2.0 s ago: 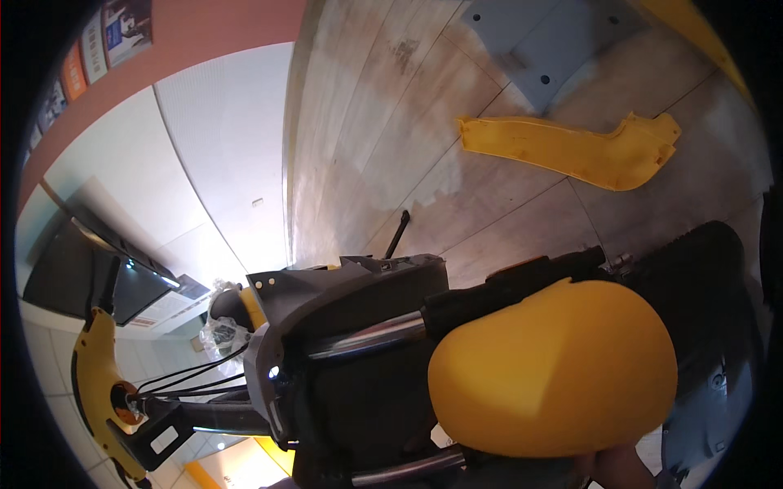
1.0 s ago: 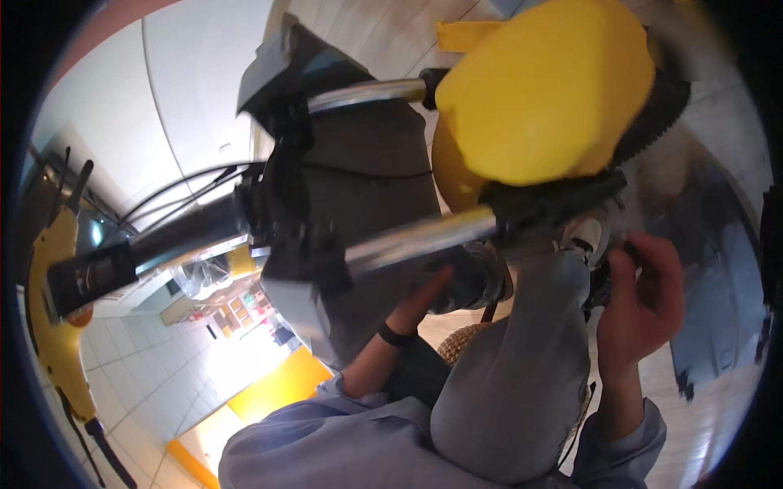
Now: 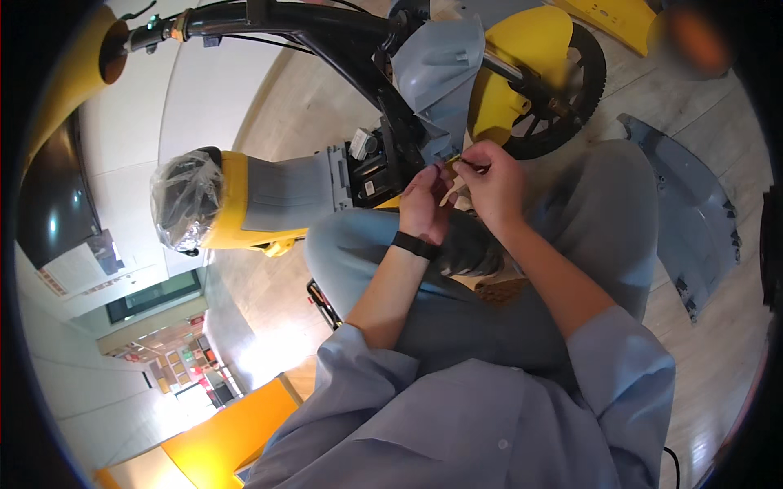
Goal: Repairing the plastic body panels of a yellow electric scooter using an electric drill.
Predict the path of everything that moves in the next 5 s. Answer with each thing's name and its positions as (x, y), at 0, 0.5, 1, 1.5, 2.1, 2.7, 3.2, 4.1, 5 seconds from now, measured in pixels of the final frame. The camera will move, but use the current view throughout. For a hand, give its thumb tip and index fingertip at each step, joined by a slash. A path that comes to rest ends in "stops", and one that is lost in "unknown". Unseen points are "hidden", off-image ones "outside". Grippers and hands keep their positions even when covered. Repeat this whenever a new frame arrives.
small black fastener clip: (467, 163) (449, 165) (455, 163) (452, 163) (450, 158) (438, 166) (438, 161) (434, 160) hidden
left hand: (432, 168)/(440, 168) (440, 166)/(444, 162) (449, 163)/(450, 164) (443, 161)/(444, 164) (441, 164)/(439, 159) (429, 170)/(430, 165) (429, 166)/(431, 156) (426, 168)/(427, 155) (431, 165)/(417, 153)
right hand: (461, 168)/(468, 161) (453, 172)/(459, 166) (459, 164)/(464, 163) (454, 164)/(462, 161) (450, 163)/(456, 156) (441, 172)/(443, 168) (442, 168)/(447, 162) (437, 164)/(445, 157) (456, 171)/(456, 167)

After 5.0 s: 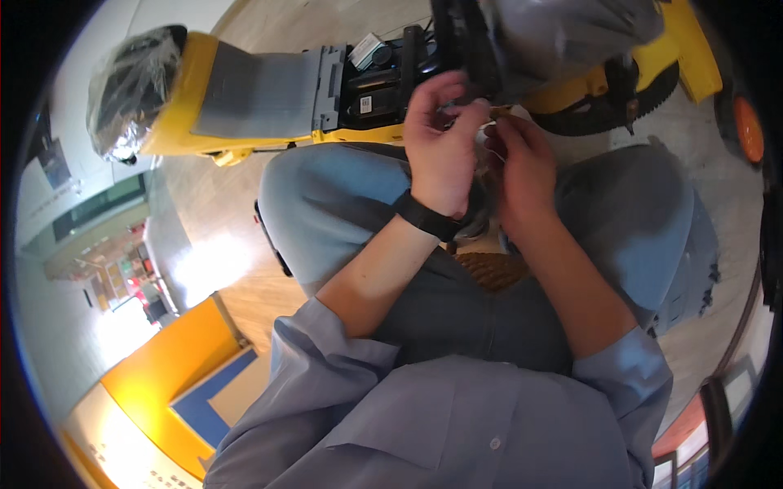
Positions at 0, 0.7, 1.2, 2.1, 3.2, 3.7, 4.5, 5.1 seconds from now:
large grey plastic body panel: (695, 263) (695, 263) (695, 263) (695, 263) (695, 263) (695, 263) (695, 263) (665, 244)
small black fastener clip: hidden (516, 121) (524, 116) (539, 134) (522, 122) (504, 137) (492, 123) (480, 110)
left hand: (483, 105)/(465, 83) (491, 109)/(492, 99) (521, 118)/(526, 111) (496, 147)/(491, 115) (497, 114)/(488, 115) (468, 87)/(481, 99) (454, 196)/(497, 187) (473, 98)/(481, 106)
right hand: (504, 123)/(499, 117) (548, 115)/(543, 111) (535, 117)/(517, 122) (548, 129)/(536, 138) (530, 120)/(526, 122) (531, 120)/(527, 115) (512, 282)/(535, 256) (628, 256)/(639, 252)

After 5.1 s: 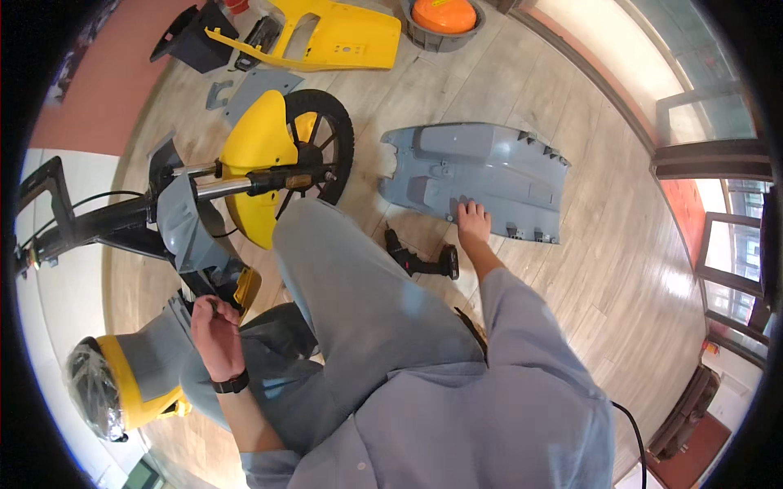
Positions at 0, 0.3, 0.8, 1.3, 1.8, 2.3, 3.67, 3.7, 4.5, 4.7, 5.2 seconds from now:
large grey plastic body panel: (477, 175) (482, 147) (577, 106) (516, 110) (496, 124) (509, 104) (571, 54) (568, 55) (508, 52) (506, 111) (447, 156)
small black fastener clip: (213, 306) (221, 302) (251, 297) (321, 267) (274, 263) (304, 276) (307, 283) (310, 281) (318, 280) (317, 283) (341, 306)
left hand: (204, 306)/(212, 303) (210, 301)/(219, 298) (237, 297)/(245, 285) (307, 273)/(316, 252) (266, 272)/(265, 257) (290, 278)/(302, 265) (291, 285)/(301, 276) (293, 284)/(304, 274) (301, 283)/(310, 271) (300, 284)/(308, 272) (314, 292)/(321, 266)
right hand: (460, 221)/(463, 208) (495, 182)/(495, 173) (694, 103)/(693, 97) (717, 111)/(698, 88) unknown

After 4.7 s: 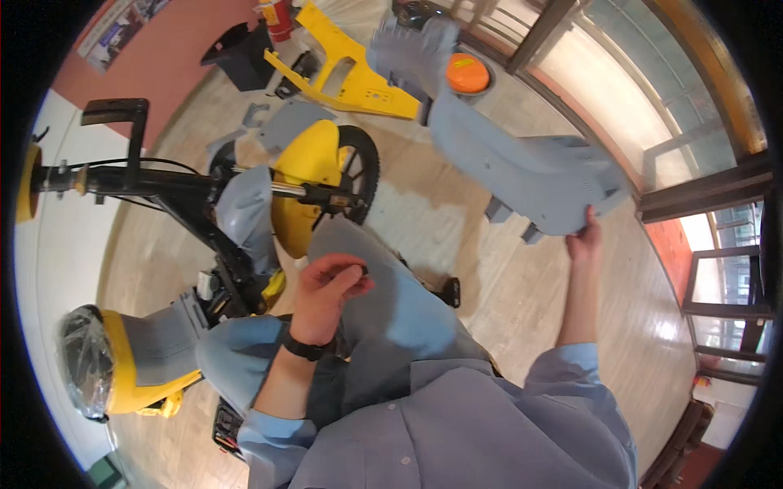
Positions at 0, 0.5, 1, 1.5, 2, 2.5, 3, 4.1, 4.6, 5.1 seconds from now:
large grey plastic body panel: (508, 159) (464, 189) (471, 201) (488, 196) (495, 196) (489, 199) (488, 196) (510, 192) (476, 187) hidden
small black fastener clip: (365, 270) (386, 287) (410, 306) (404, 280) (396, 264) (382, 250) (393, 226) hidden hidden hidden
left hand: (351, 269)/(357, 261) (360, 279)/(365, 261) (388, 296)/(401, 284) (386, 279)/(396, 264) (377, 267)/(390, 253) (368, 254)/(383, 249) (379, 235)/(389, 228) (274, 329)/(273, 320) (294, 317)/(294, 315) (274, 320)/(275, 315)
right hand: (589, 203)/(580, 196) (634, 187)/(622, 172) (643, 175)/(631, 162) (623, 174)/(615, 165) (595, 173)/(591, 170) (592, 174)/(589, 170) (585, 177)/(581, 174) (548, 247)/(538, 245) (525, 207)/(513, 215) (485, 137)/(480, 149)

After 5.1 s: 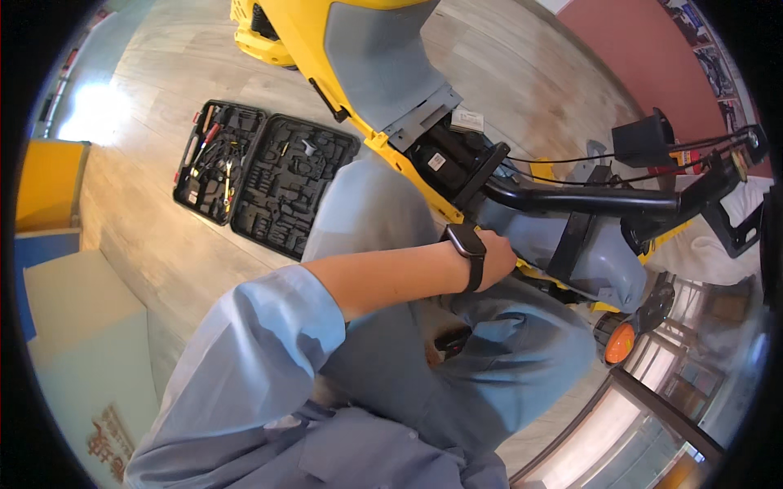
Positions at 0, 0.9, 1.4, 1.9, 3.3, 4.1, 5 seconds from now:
left hand: (486, 272)/(487, 268) (509, 262)/(501, 267) (502, 244)/(495, 245) (510, 245)/(505, 247) (501, 251)/(492, 252) (485, 266)/(477, 262) (472, 257)/(462, 255)
right hand: (590, 393)/(581, 390) (506, 297)/(514, 281) (492, 319)/(492, 305) (490, 332)/(491, 316) (508, 345)/(508, 334) (491, 328)/(488, 324) (488, 319)/(489, 315)

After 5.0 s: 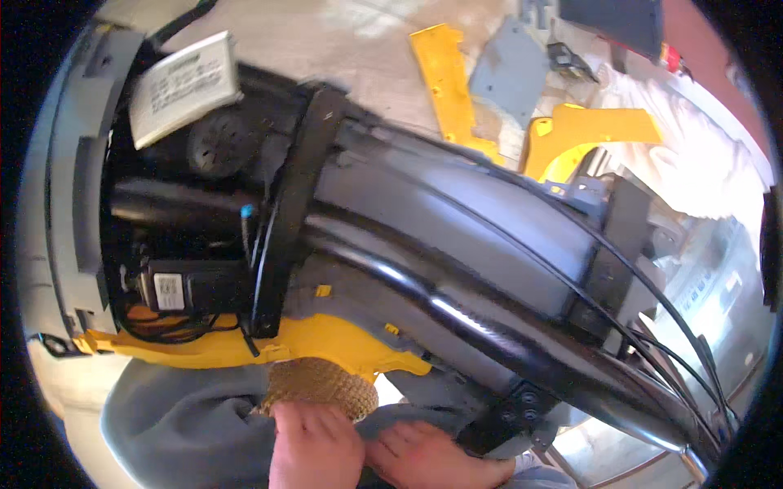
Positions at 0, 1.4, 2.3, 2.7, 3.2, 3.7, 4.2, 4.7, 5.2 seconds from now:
small black fastener clip: hidden (464, 364) (474, 376) (411, 351) hidden hidden hidden hidden hidden
left hand: (332, 432)/(317, 422) (456, 375)/(461, 358) (472, 386)/(473, 364) (413, 362)/(408, 343) (374, 356)/(363, 331) (351, 332)/(358, 324) (281, 291)/(281, 274) (301, 293)/(314, 277) (216, 294)/(201, 284)
right hand: (382, 471)/(382, 451) (388, 477)/(395, 476) (391, 479)/(387, 470) (390, 487)/(386, 478) outside/(380, 485) outside/(376, 481) unknown

